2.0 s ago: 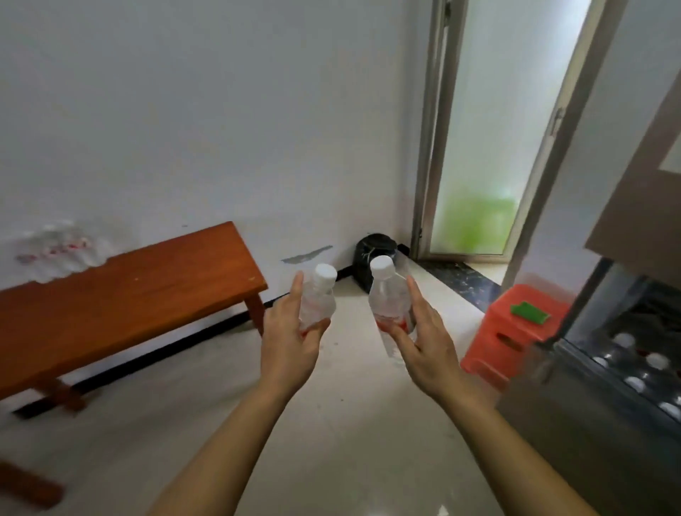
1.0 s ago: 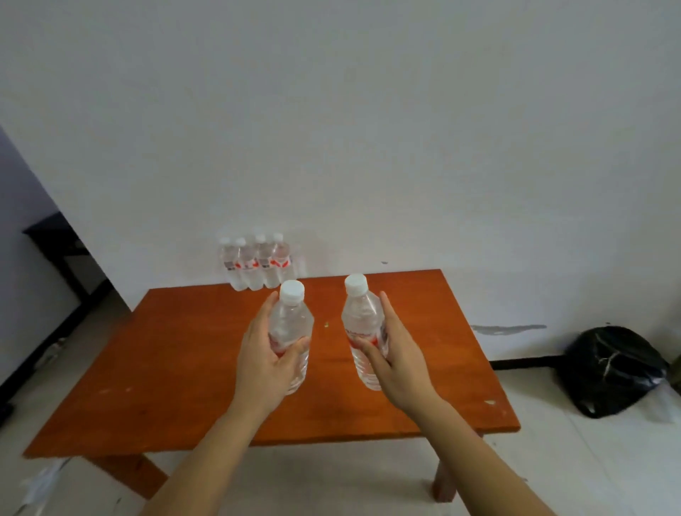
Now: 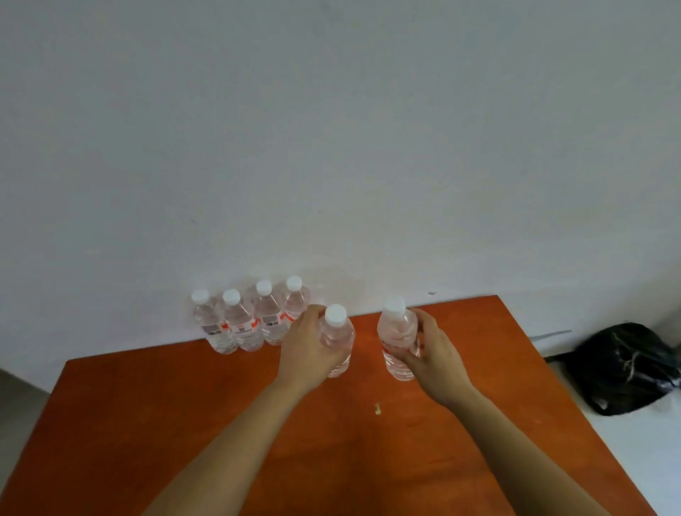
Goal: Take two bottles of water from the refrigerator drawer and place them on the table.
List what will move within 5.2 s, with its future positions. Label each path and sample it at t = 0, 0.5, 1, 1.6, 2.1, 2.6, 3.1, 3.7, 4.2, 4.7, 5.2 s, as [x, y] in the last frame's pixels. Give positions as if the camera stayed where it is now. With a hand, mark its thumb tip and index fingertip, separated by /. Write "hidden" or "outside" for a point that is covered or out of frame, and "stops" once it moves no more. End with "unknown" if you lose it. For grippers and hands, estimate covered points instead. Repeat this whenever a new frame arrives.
clear water bottle with white cap: [336, 338] [328, 299] [324, 303] [321, 307] stops
clear water bottle with white cap: [398, 338] [366, 308] [348, 300] stops
left hand: [357, 339]/[332, 313] [341, 291]/[325, 273] [328, 303]/[317, 277] [361, 312]/[342, 276] outside unknown
right hand: [386, 347]/[404, 313] [366, 314]/[371, 288] [352, 302]/[359, 275] [421, 315]/[438, 277] outside unknown

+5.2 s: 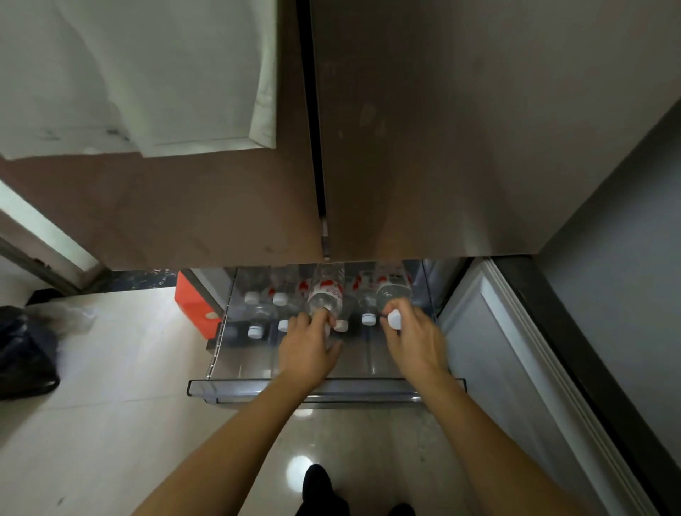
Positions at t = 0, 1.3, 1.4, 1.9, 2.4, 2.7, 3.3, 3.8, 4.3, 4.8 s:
clear water bottle with white cap: [326, 298] [319, 318] [317, 312] [253, 368] hidden hidden hidden hidden hidden hidden
clear water bottle with white cap: [393, 293] [400, 323] [393, 313] [318, 335] outside hidden hidden hidden hidden hidden
left hand: [340, 342]/[327, 324] [335, 338]/[314, 307] [336, 333]/[310, 302] [281, 366]/[241, 339] outside unknown
right hand: [380, 324]/[387, 313] [383, 344]/[402, 303] [376, 334]/[395, 292] [312, 362]/[308, 307] outside unknown

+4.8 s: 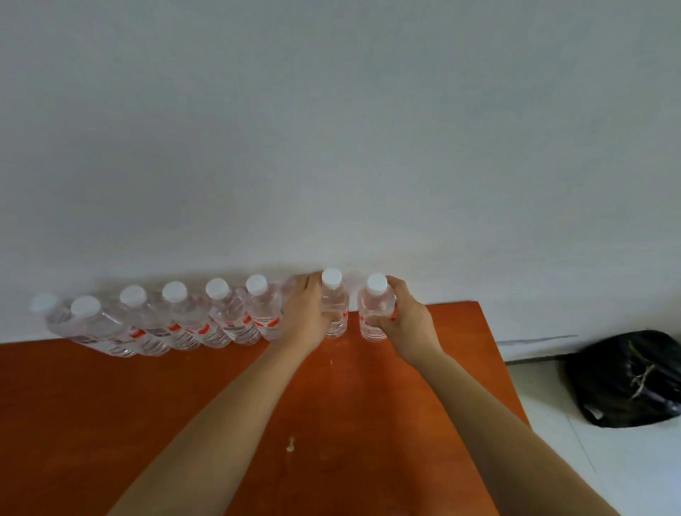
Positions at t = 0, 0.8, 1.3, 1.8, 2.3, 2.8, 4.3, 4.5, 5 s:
clear water bottle with white cap: [334, 303] [320, 302] stops
clear water bottle with white cap: [376, 306] [350, 300] stops
left hand: [336, 313]/[326, 274] [310, 307]/[302, 269] [351, 269]/[333, 228] outside unknown
right hand: [372, 317]/[382, 280] [348, 311]/[358, 273] [435, 273]/[456, 234] unknown

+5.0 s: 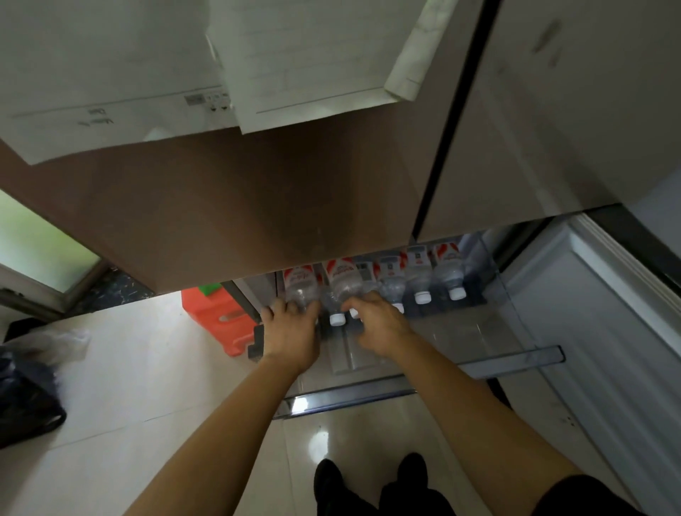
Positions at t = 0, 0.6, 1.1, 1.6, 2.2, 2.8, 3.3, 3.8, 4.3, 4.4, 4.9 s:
clear water bottle with white cap: [302, 290] [328, 325] [339, 339] [341, 356] [307, 370] hidden hidden hidden hidden hidden hidden
clear water bottle with white cap: [345, 284] [379, 307] [390, 333] [394, 332] [379, 319] outside hidden hidden hidden hidden hidden
left hand: [313, 333]/[313, 305] [326, 296]/[314, 286] [349, 324]/[332, 316] [362, 375]/[335, 331] [325, 354]/[290, 341] unknown
right hand: [362, 333]/[342, 308] [380, 279]/[387, 266] [375, 327]/[392, 295] [382, 332]/[395, 302] [372, 350]/[374, 296] outside unknown

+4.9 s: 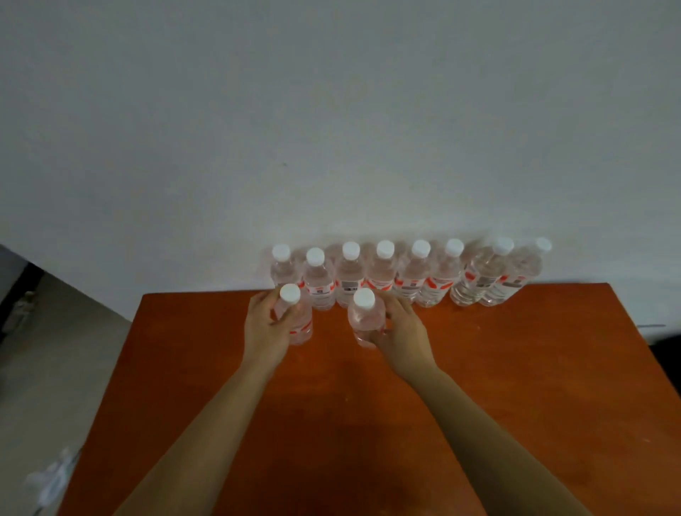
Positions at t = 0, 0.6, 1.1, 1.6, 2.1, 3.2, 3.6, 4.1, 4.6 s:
clear water bottle with white cap: [295, 314] [287, 301] [288, 306] [290, 312] stops
clear water bottle with white cap: [366, 316] [319, 301] [328, 314] stops
left hand: [298, 299]/[288, 280] [288, 288]/[279, 268] [343, 270]/[324, 235] outside unknown
right hand: [363, 334]/[375, 289] [314, 318]/[330, 272] [436, 272]/[448, 240] outside unknown

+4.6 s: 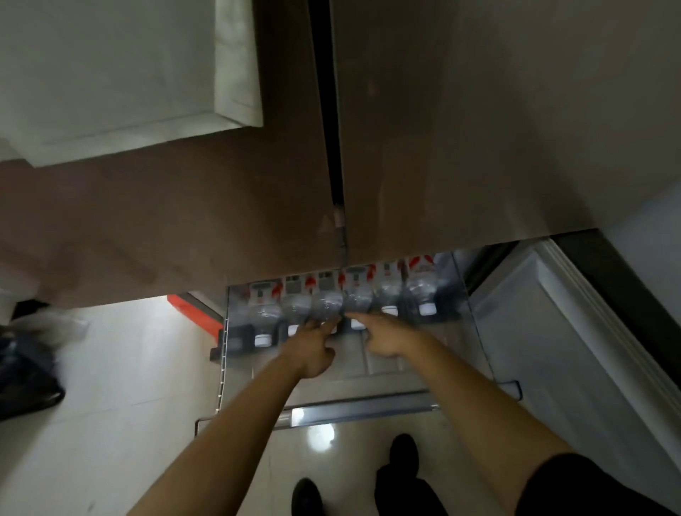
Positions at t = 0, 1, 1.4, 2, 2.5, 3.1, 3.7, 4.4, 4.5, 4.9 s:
clear water bottle with white cap: [328, 298] [312, 356] [315, 350] [246, 346] outside hidden hidden hidden hidden hidden
clear water bottle with white cap: [359, 295] [356, 362] [362, 359] [306, 329] outside hidden hidden hidden hidden hidden
left hand: [330, 349]/[336, 312] [313, 365]/[314, 327] [327, 379]/[304, 303] [281, 361]/[226, 325] outside unknown
right hand: [371, 336]/[343, 309] [345, 368]/[350, 348] [343, 392]/[354, 339] [295, 362]/[305, 309] outside unknown

